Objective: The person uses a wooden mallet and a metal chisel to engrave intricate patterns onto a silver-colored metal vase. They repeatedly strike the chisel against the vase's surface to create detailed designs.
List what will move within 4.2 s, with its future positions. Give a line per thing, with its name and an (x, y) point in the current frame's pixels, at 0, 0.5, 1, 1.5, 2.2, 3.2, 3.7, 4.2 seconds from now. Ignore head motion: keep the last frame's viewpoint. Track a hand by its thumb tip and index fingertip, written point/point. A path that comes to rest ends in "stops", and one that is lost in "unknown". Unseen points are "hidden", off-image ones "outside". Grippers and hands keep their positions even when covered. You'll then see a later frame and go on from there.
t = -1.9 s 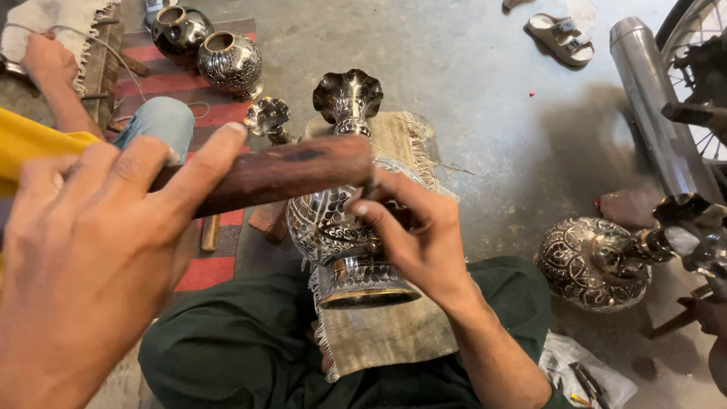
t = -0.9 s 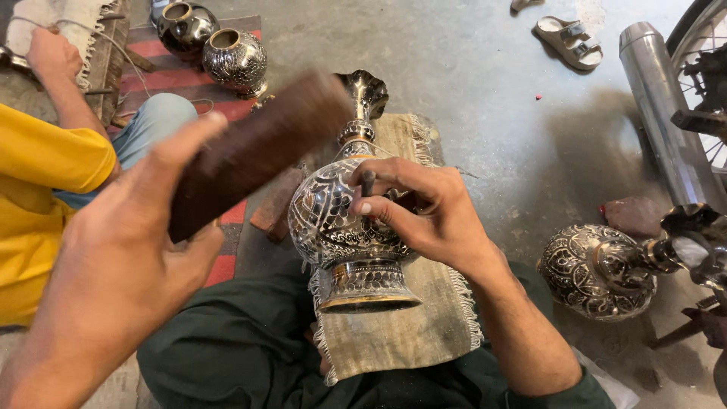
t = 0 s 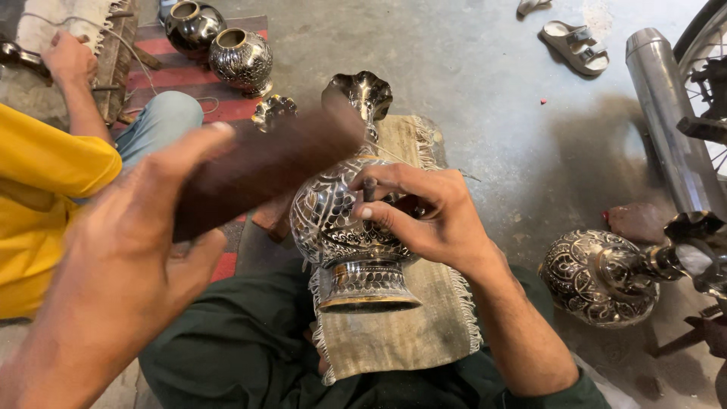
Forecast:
dark wooden mallet stick: (256, 170) (257, 194) (255, 189) (252, 167) (243, 165) (214, 287) (224, 217) (247, 208)
small metal chisel with red band: (368, 195) (367, 200) (365, 200) (364, 197) (362, 185) (346, 196) (346, 197) (354, 198)
left hand: (225, 234)/(218, 130) (207, 229)/(239, 149) (210, 228)/(227, 140) (217, 226)/(221, 127) (177, 191)/(218, 109) (249, 329)/(214, 292) (216, 280)/(179, 205) (238, 272)/(197, 189)
right hand: (364, 210)/(359, 181) (363, 210)/(357, 184) (364, 211)/(357, 191) (360, 211)/(351, 194) (356, 201)/(348, 170) (354, 218)/(333, 187) (354, 217)/(336, 188) (362, 218)/(349, 194)

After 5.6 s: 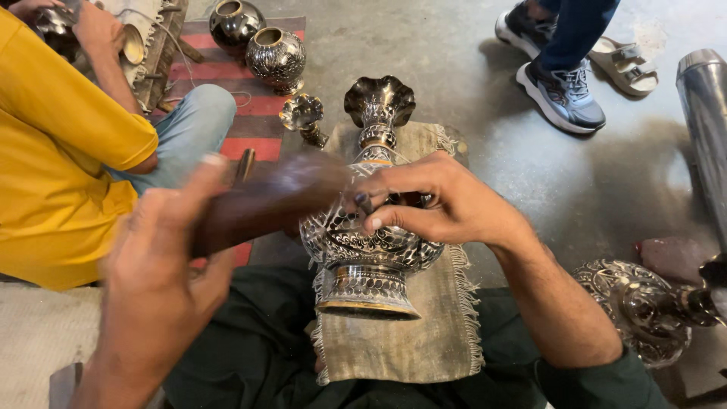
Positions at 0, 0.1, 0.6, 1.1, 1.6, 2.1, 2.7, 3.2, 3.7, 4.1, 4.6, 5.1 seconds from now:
dark wooden mallet stick: (256, 208) (272, 207) (242, 161) (237, 198) (282, 207) (307, 183) (331, 199) (345, 190) (349, 200) (349, 201) (343, 195) (345, 188)
small metal chisel with red band: (365, 206) (367, 209) (369, 197) (423, 164) (424, 239) (405, 253) (405, 248) (401, 248) (397, 249) (397, 249) (396, 249) hidden
left hand: (221, 237)/(217, 161) (217, 241)/(234, 170) (238, 242)/(216, 147) (229, 256)/(203, 178) (248, 258)/(251, 178) (276, 201)/(363, 137) (258, 198)/(332, 128) (278, 185)/(354, 112) (277, 198)/(352, 122) (268, 200)/(341, 129) (252, 190)/(331, 131) (250, 215)/(332, 124)
right hand: (374, 225)/(358, 209) (371, 225)/(358, 211) (370, 217)/(357, 190) (412, 171)/(410, 161) (420, 237)/(433, 220) (417, 245)/(429, 234) (416, 234)/(426, 223) (408, 236)/(417, 232) (406, 237)/(415, 235) (406, 237)/(417, 231) (405, 238)/(418, 237) (403, 237)/(408, 233)

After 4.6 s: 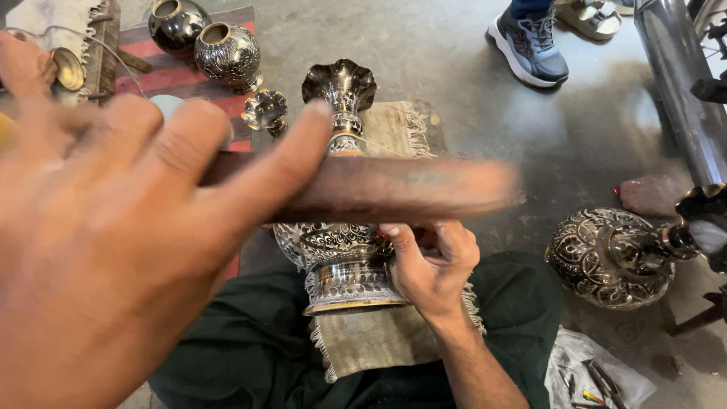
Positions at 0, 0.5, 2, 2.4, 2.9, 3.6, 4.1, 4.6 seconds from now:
dark wooden mallet stick: (318, 191) (318, 183) (313, 180) (316, 175) (314, 187) (319, 182) (325, 171) (304, 180)
small metal chisel with red band: (384, 233) hidden (387, 231) hidden hidden hidden hidden (401, 221)
left hand: (222, 201)/(292, 127) (226, 227)/(292, 120) (230, 208)/(291, 108) (241, 224)/(297, 103) (214, 211)/(288, 123) (240, 198)/(306, 110) (258, 207)/(306, 107) (245, 226)/(284, 125)
right hand: (391, 220)/(405, 218) (389, 220)/(394, 215) (389, 216)/(391, 202) (384, 218)/(387, 206) (383, 217)/(386, 208) (386, 222)/(384, 217) (382, 220)/(381, 216) (398, 220)/(404, 207)

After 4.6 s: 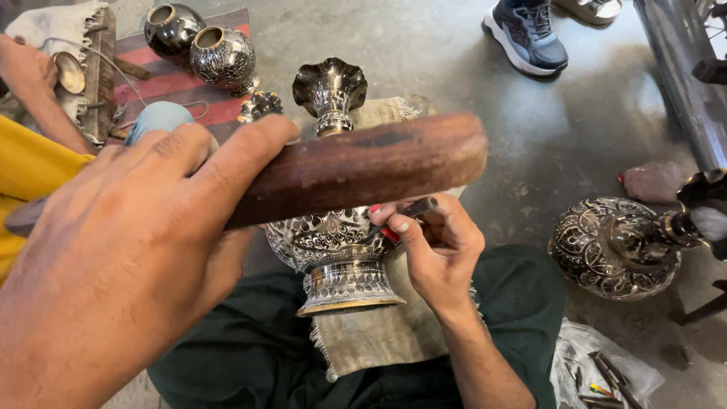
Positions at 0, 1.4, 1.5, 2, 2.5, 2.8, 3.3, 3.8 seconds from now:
dark wooden mallet stick: (298, 182) (321, 178) (322, 167) (332, 183) (333, 172) (298, 176) (311, 370) (343, 353)
small metal chisel with red band: (400, 218) (383, 232) (391, 221) (383, 234) (383, 230) (406, 221) (430, 245) (451, 266)
left hand: (242, 230)/(276, 127) (244, 187)/(313, 96) (250, 190)/(314, 93) (249, 191)/(298, 117) (248, 172)/(294, 112) (230, 230)/(270, 122) (290, 386)/(301, 352) (332, 315)/(308, 282)
right hand: (397, 217)/(403, 204) (388, 217)/(386, 212) (388, 217)/(386, 213) (390, 217)/(391, 210) (389, 220)/(392, 211) (426, 198)/(431, 174) (351, 252)/(382, 210) (425, 258)/(439, 262)

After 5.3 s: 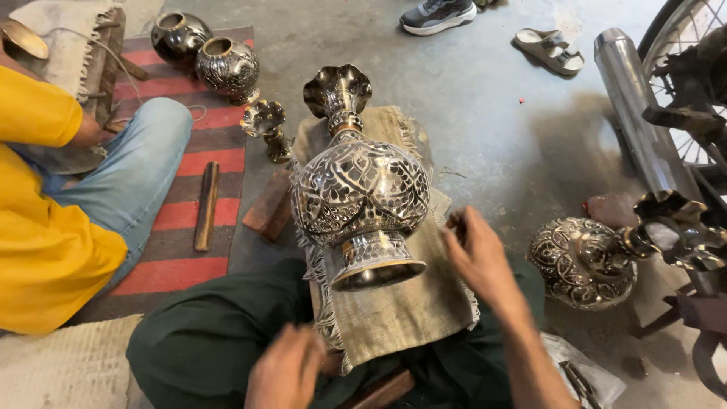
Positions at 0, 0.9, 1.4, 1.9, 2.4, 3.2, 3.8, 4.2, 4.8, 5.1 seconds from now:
dark wooden mallet stick: (381, 393) (300, 343) (272, 282) (277, 232) (276, 236) (272, 233) (266, 233) (263, 229) (270, 209) (269, 212)
small metal chisel with red band: (457, 227) (382, 186) (377, 178) (374, 182) hidden hidden hidden hidden (370, 184) (371, 189)
left hand: (318, 337)/(318, 325) (320, 386)/(316, 355) (294, 321)/(242, 274) (258, 281)/(240, 209) (248, 241)/(273, 177) (234, 236)/(259, 183) (232, 233)/(255, 182) (231, 230)/(248, 181) (254, 248)/(236, 170) (229, 237)/(244, 175)
right hand: (448, 225)/(458, 227) (375, 199)/(368, 177) (367, 189)/(363, 170) (370, 192)/(365, 170) (375, 190)/(371, 177) (380, 192)/(372, 181) (376, 194)/(370, 181) (371, 195)/(367, 184) (366, 193)/(365, 178) (374, 194)/(366, 185)

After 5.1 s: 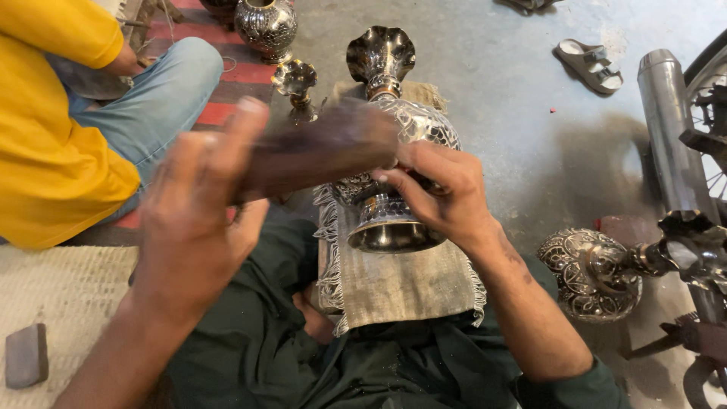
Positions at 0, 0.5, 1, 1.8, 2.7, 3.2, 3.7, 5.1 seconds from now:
dark wooden mallet stick: (295, 159) (286, 170) (309, 164) (308, 166) (290, 176) (278, 164) (274, 168) (287, 161)
left hand: (246, 184)/(275, 119) (267, 231)/(253, 144) (255, 190)/(289, 126) (251, 182)/(287, 123) (242, 181)/(274, 128) (239, 176)/(273, 115) (245, 180)/(264, 111) (246, 166)/(296, 104)
right hand: (392, 172)/(387, 160) (391, 167)/(386, 148) (389, 171)/(388, 155) (393, 174)/(392, 162) (395, 178)/(390, 162) (386, 172)/(380, 155) (383, 170)/(380, 146) (391, 169)/(391, 154)

